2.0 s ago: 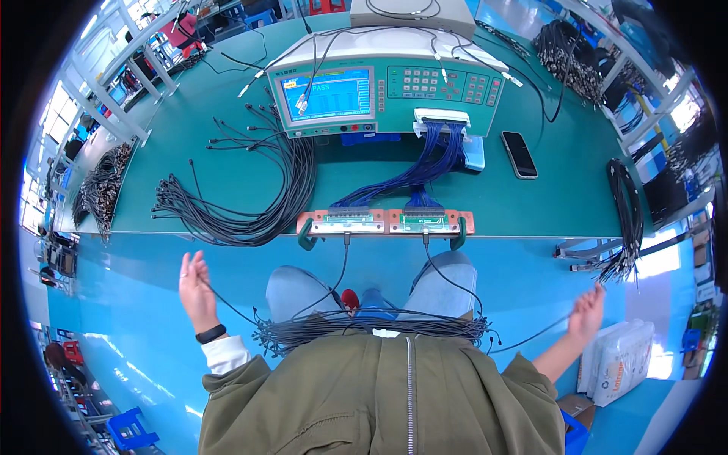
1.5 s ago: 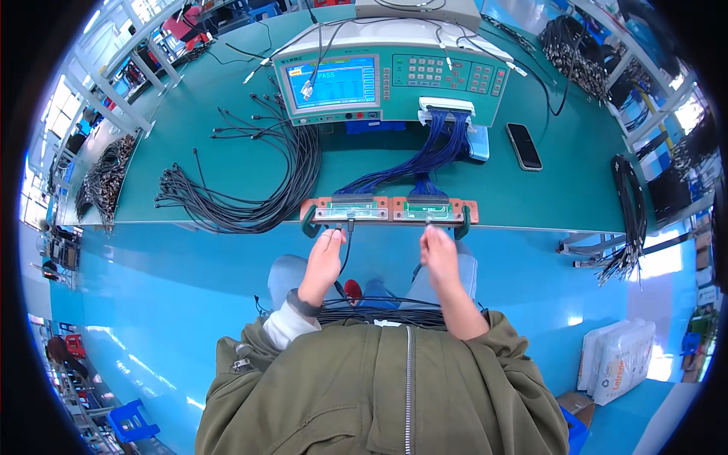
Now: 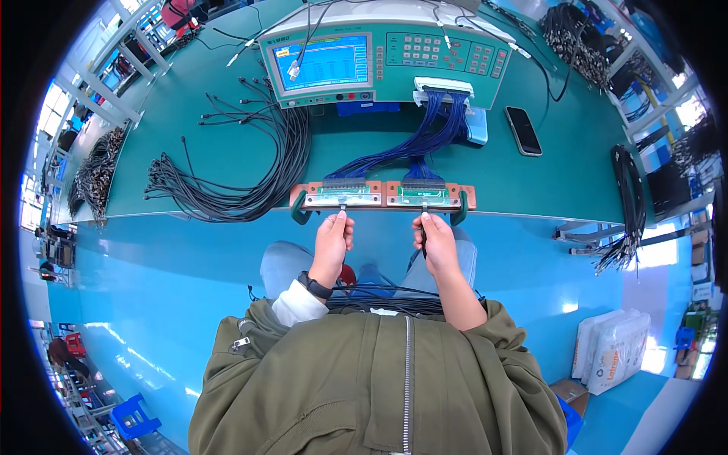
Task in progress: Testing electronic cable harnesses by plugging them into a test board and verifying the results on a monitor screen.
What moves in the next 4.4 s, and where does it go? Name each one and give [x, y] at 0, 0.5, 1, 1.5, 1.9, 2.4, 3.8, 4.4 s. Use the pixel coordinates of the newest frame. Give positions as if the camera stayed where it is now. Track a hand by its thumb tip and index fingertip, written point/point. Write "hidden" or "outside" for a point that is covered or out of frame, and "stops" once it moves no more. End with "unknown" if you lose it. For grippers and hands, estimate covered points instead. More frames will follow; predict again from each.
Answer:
black cable with end connectors: [381, 289] [443, 261] [454, 246] [465, 240] [462, 241] [471, 243] [488, 248] [474, 280]
black cable with end connectors: [381, 284] [391, 285] [389, 284] [388, 283] [389, 285] [398, 283] [401, 287] [352, 285]
left hand: [342, 214]/[352, 224] [341, 208]/[351, 214] [340, 212]/[348, 218] [341, 214]/[346, 222] [338, 213]/[348, 221] [338, 211]/[346, 220] [336, 207]/[342, 213] [230, 277]/[225, 267]
right hand: [425, 215]/[416, 223] [445, 226]/[433, 229] [457, 237]/[447, 235] [466, 244]/[456, 242] [496, 260]/[490, 255] [528, 275]/[551, 253] [515, 299]/[554, 228] [495, 379]/[530, 256]

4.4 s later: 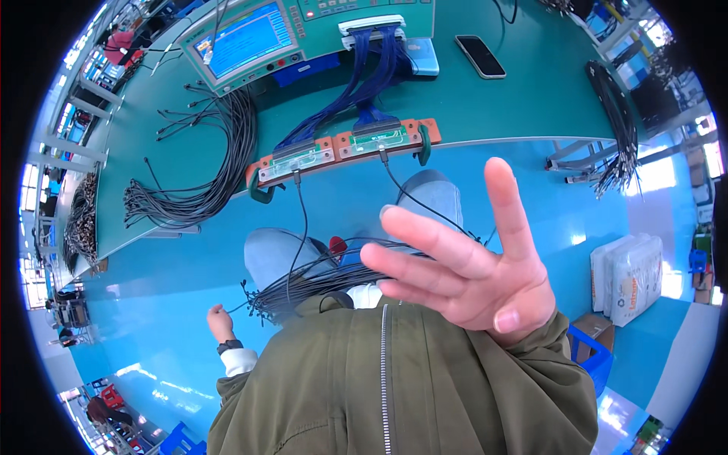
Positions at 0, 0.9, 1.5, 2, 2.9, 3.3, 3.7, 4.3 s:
left hand: [216, 277]/[210, 269] [315, 335]/[294, 298] [315, 331]/[304, 316] [316, 329]/[305, 318] [331, 331]/[323, 308] [339, 307]/[318, 270] [323, 288]/[315, 265] [310, 283]/[308, 261]
right hand: [485, 332]/[486, 154] [410, 384]/[303, 210] [398, 387]/[316, 222] [365, 368]/[317, 225] [349, 320]/[321, 208] [361, 296]/[333, 189] [359, 307]/[324, 197] [393, 281]/[321, 196]

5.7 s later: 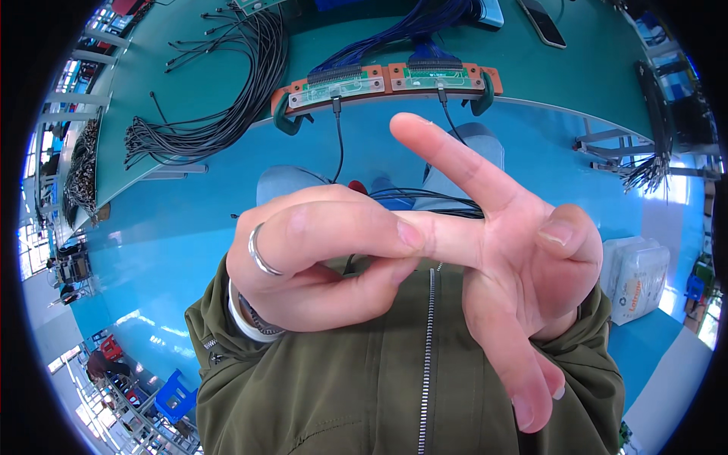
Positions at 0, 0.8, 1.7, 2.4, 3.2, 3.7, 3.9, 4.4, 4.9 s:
left hand: [388, 260]/[405, 240] [380, 255]/[410, 230] [423, 269]/[423, 252] [419, 284]/[418, 230] [413, 299]/[405, 277] [417, 301]/[400, 268] [414, 304]/[397, 274] [395, 299]/[396, 277] [410, 279]/[405, 255]

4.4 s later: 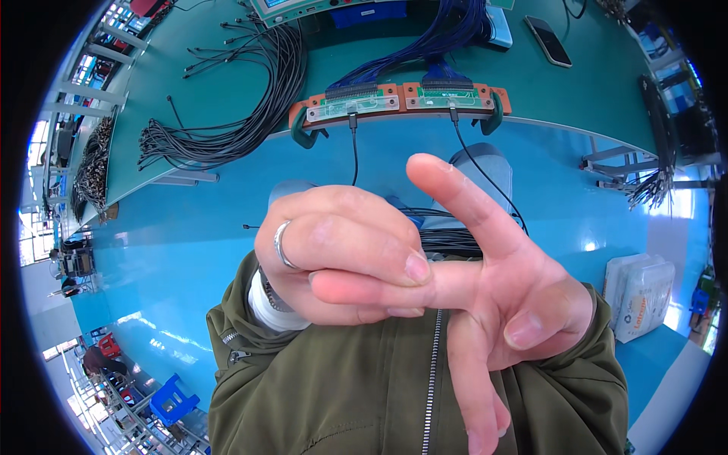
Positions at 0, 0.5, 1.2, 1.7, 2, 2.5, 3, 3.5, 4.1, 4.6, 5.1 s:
left hand: [413, 301]/[415, 279] [425, 284]/[423, 259] [625, 169]/[642, 98] [639, 150]/[648, 118] [629, 145]/[644, 121] [625, 151]/[636, 111] [606, 153]/[616, 110] [611, 152]/[607, 73] [586, 169]/[652, 114] [575, 169]/[638, 156] [579, 170]/[629, 155]
right hand: [514, 348]/[407, 165] [513, 326]/[425, 153] [634, 259]/[654, 70] [638, 260]/[653, 79] [640, 269]/[645, 79] [632, 278]/[647, 82] [612, 270]/[646, 82] [594, 257]/[669, 103] [560, 235]/[701, 159] [552, 235]/[703, 163] [552, 241]/[692, 166]

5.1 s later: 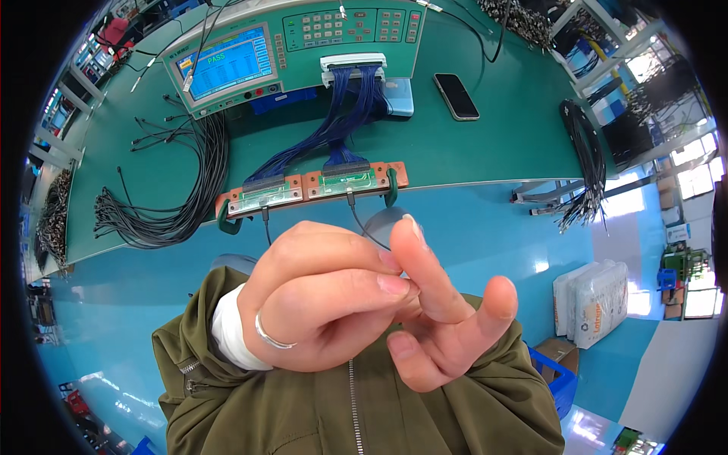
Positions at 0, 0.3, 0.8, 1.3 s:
left hand: [390, 283]/[399, 287] [383, 276]/[368, 246] [375, 305]/[374, 294] [374, 304]/[381, 311]
right hand: [389, 329]/[496, 276] [420, 351]/[503, 206] [415, 314]/[470, 182] [404, 319]/[450, 186]

